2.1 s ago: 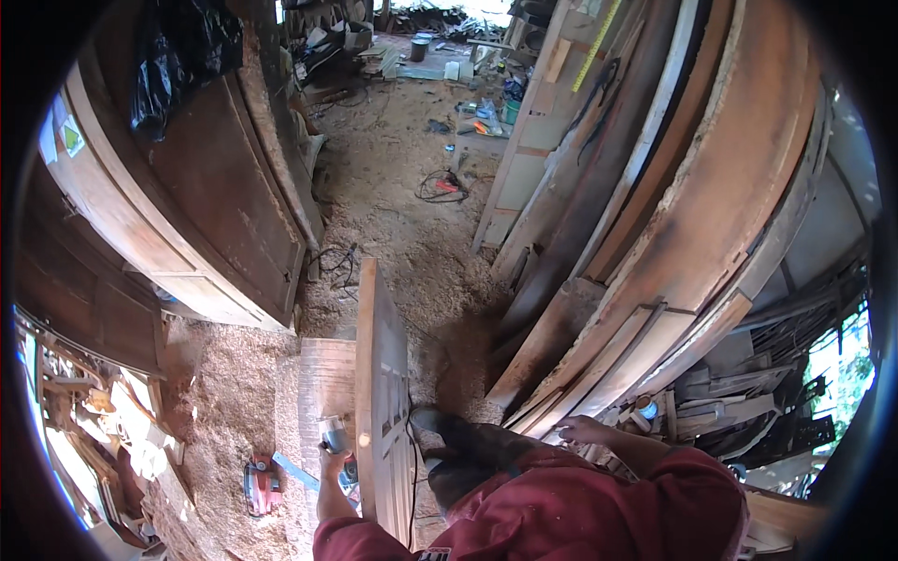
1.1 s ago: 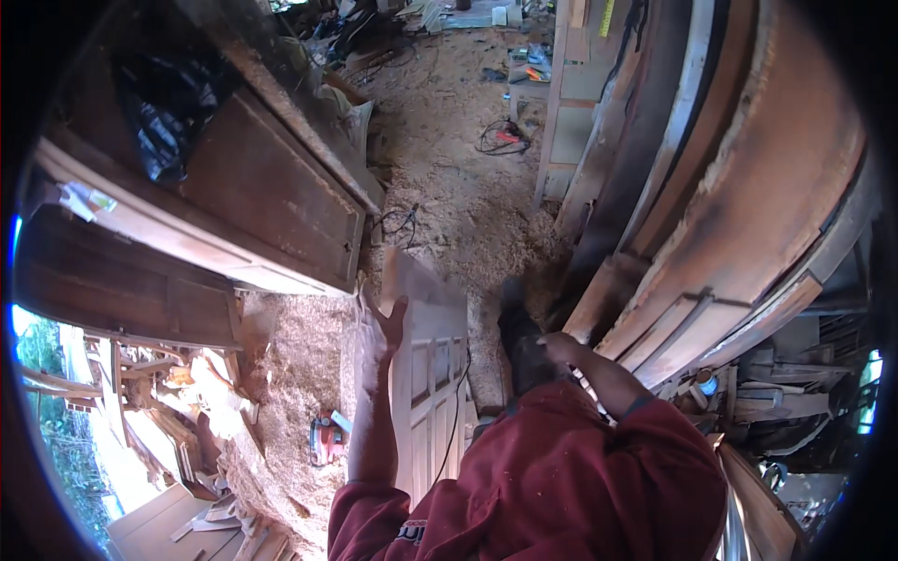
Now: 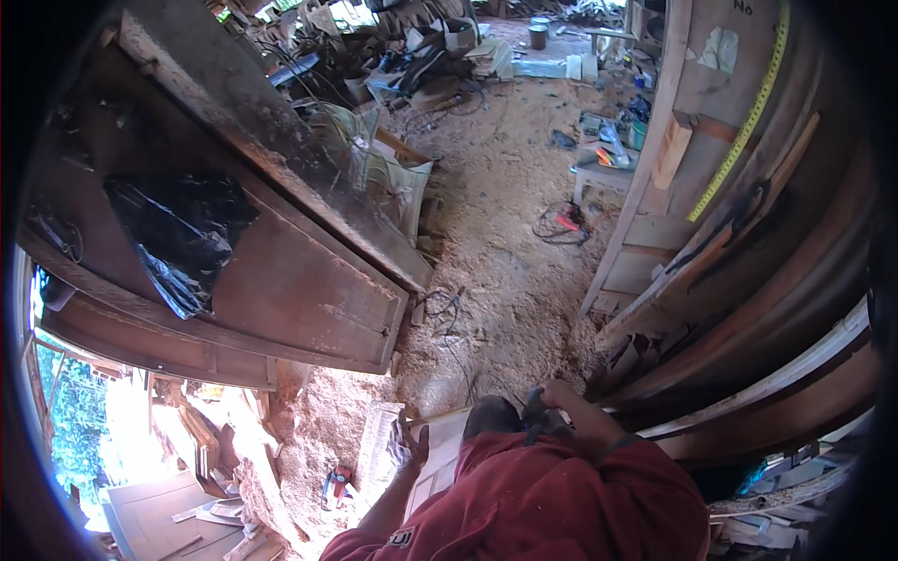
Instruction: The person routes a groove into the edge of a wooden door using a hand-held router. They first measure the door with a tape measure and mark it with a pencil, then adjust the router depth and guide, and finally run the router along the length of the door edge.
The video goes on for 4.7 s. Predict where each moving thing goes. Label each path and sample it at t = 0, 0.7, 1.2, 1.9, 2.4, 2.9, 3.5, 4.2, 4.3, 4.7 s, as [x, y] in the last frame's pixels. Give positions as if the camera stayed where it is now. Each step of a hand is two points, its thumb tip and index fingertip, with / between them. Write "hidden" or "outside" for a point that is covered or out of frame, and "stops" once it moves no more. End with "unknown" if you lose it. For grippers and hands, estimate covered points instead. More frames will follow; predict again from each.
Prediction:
left hand: [428, 429]/[402, 411] [449, 324]/[438, 313] [475, 232]/[483, 234] [507, 108]/[524, 116] [473, 141]/[467, 143] [424, 176]/[421, 182] [444, 155]/[440, 163] [481, 78]/[481, 83] [477, 56]/[478, 62] [454, 1]/[459, 1]
right hand: [545, 400]/[541, 394] [568, 349]/[568, 341] [550, 290]/[552, 286] [567, 201]/[567, 198] [566, 215]/[567, 218] [517, 124]/[517, 125] [523, 118]/[525, 121] [532, 110]/[534, 114] [530, 101]/[532, 104] [500, 67]/[501, 70]

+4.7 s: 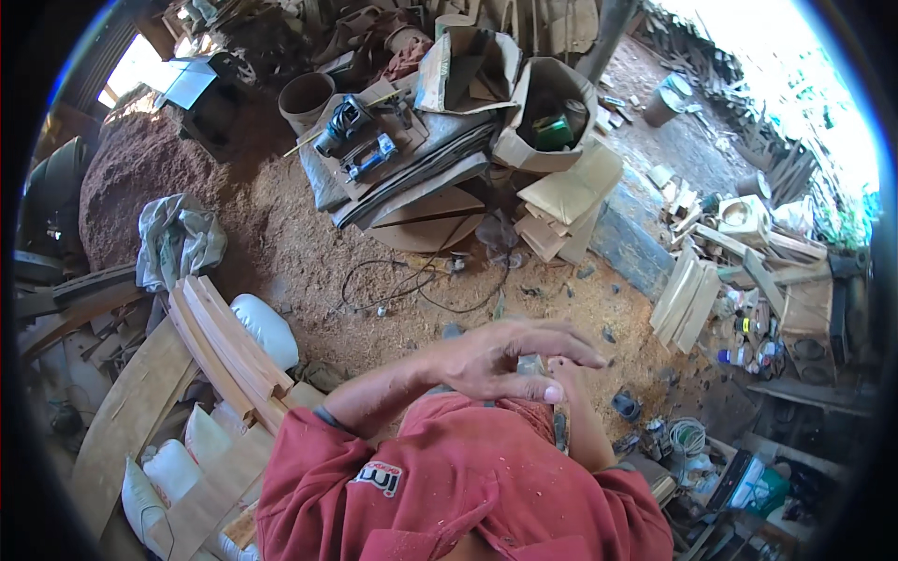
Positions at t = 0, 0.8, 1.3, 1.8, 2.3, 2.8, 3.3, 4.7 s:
metal router edge guide with wooden fence: [401, 108] [401, 108] [396, 103] [382, 232] [382, 428] [408, 458] [365, 558] hidden
left hand: [555, 398]/[588, 358] [478, 390]/[476, 400] [511, 397]/[511, 409] [506, 409]/[506, 413] [532, 494]/[535, 492] [552, 492]/[559, 485] outside outside
right hand: [548, 367]/[545, 364] [398, 131]/[403, 127] [397, 121]/[409, 115] [390, 138]/[395, 144] [395, 413]/[388, 407] [422, 450]/[422, 442] [368, 548]/[365, 541] outside

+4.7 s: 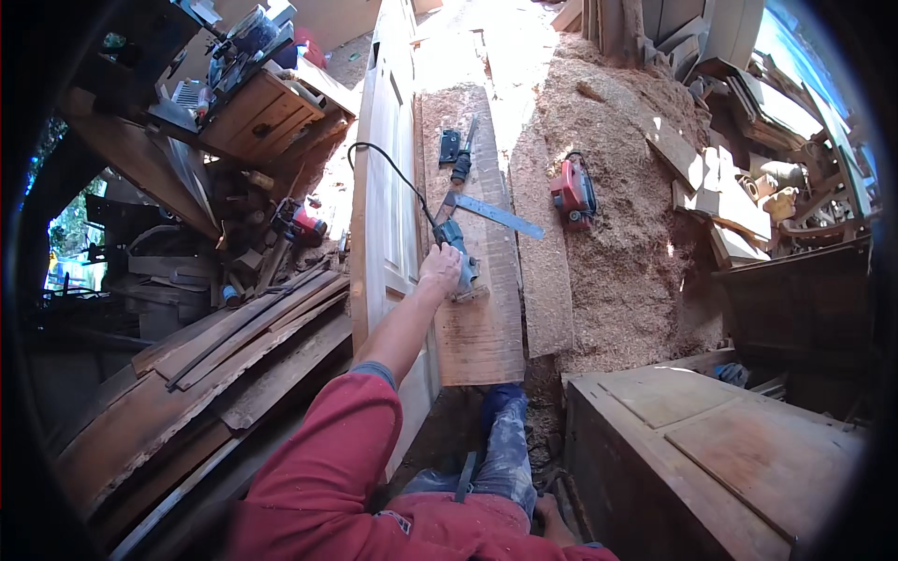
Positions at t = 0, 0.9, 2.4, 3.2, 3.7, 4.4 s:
blue-grey hand-held trim router: [459, 261] [481, 282] [162, 428] [202, 388] [220, 384] [211, 377]
metal router edge guide with wooden fence: hidden hidden [123, 422] [125, 463] [139, 450] [146, 403]
left hand: [447, 280]/[454, 261] [457, 280]/[477, 263] [162, 438]/[173, 465] [234, 433]/[197, 378] [250, 426]/[208, 365] [245, 412]/[202, 356]
right hand: [528, 496]/[538, 501] [506, 494]/[512, 497] [177, 442]/[152, 417] [192, 488]/[153, 454] [198, 476]/[159, 439] [207, 439]/[162, 397]

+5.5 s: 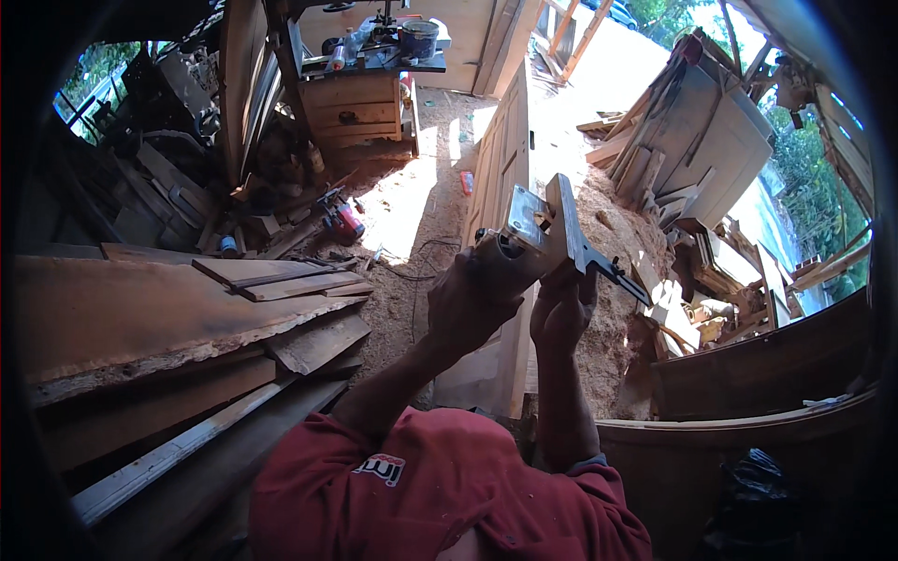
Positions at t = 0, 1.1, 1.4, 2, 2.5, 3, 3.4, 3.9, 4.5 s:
blue-grey hand-held trim router: [505, 255] [485, 226] [497, 230] [465, 235] [462, 240] [446, 246] [456, 208] [459, 204] [366, 210]
metal router edge guide with wooden fence: [578, 241] [561, 221] [574, 227] [530, 240] [516, 237] [510, 234] [511, 192] [500, 179] [384, 152]
left hand: [513, 300]/[479, 253] [516, 293]/[474, 237] [525, 297]/[483, 246] [506, 295]/[481, 249] [499, 299]/[470, 259] [482, 276]/[468, 250] [461, 251]/[455, 223] [475, 236]/[453, 210] [380, 208]/[371, 213]
right hand: [569, 272]/[571, 257] [566, 253]/[562, 238] [570, 255]/[571, 241] [540, 267]/[551, 253] [541, 267]/[544, 254] [507, 249]/[502, 245] [500, 194]/[497, 191] [512, 208]/[513, 201] [512, 351]/[514, 344]

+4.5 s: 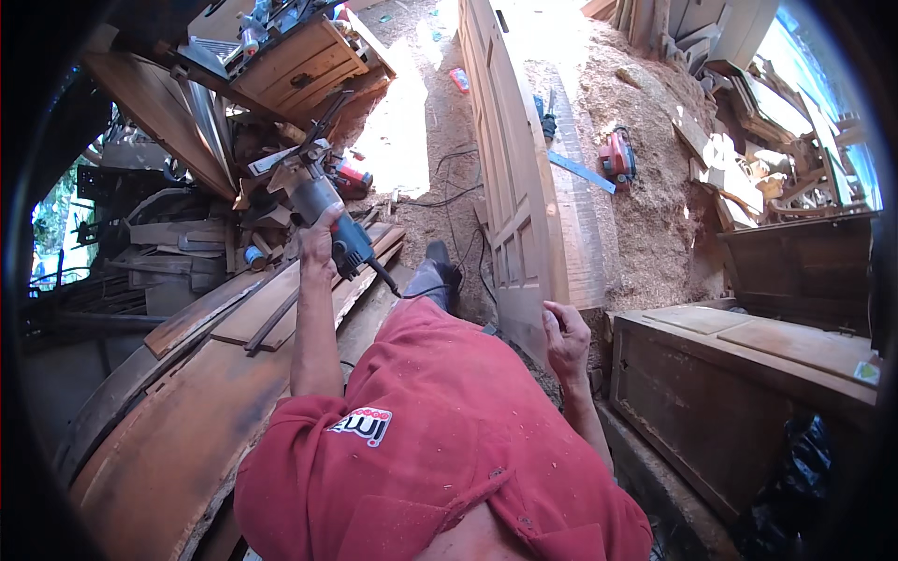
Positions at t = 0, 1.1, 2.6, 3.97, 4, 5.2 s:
blue-grey hand-held trim router: [327, 213] [307, 164] [387, 170] [351, 92] [352, 88] [356, 53]
metal router edge guide with wooden fence: [312, 140] [303, 134] [381, 176] [382, 75] [384, 72] [381, 40]
dark-handled claw hammer: hidden hidden [397, 126] [411, 29] [414, 27] [572, 160]
left hand: [339, 206]/[336, 209] [315, 156]/[319, 164] [389, 154]/[400, 167] [351, 105]/[332, 87] [354, 101]/[334, 83] [360, 70]/[364, 69]
right hand: [548, 314]/[550, 302] [484, 93]/[491, 93] [400, 140]/[401, 143] [402, 62]/[412, 67] [404, 62]/[415, 66] [562, 192]/[571, 196]

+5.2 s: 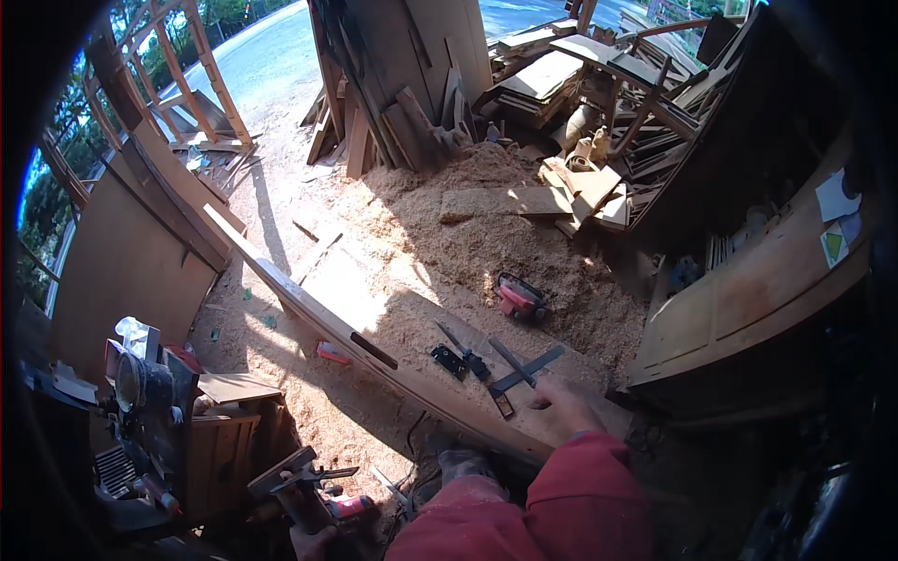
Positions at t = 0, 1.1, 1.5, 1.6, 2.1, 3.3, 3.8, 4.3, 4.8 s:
blue-grey hand-held trim router: [305, 508] [292, 508] [285, 498] [285, 496] [352, 496] [345, 371] [358, 374] [356, 368] [349, 361]
metal router edge guide with wooden fence: [302, 473] [265, 453] [256, 426] [258, 427] [323, 427] [371, 417] [390, 421] [393, 420] hidden
dark-handled claw hammer: [516, 367] [508, 386] stops
left hand: [337, 526]/[328, 512] [302, 514]/[309, 507] [278, 500]/[299, 496] [276, 494]/[301, 492] [338, 482]/[358, 486] [361, 447]/[351, 436] [386, 431]/[338, 405] [392, 418]/[345, 397] [384, 413]/[357, 395]
right hand: [538, 400]/[543, 391] [462, 418]/[450, 425] [380, 455]/[356, 436] [355, 460]/[324, 452] [346, 461]/[322, 463] [367, 412]/[354, 398] [378, 405]/[365, 391] [377, 406]/[365, 390] [372, 400]/[363, 384]

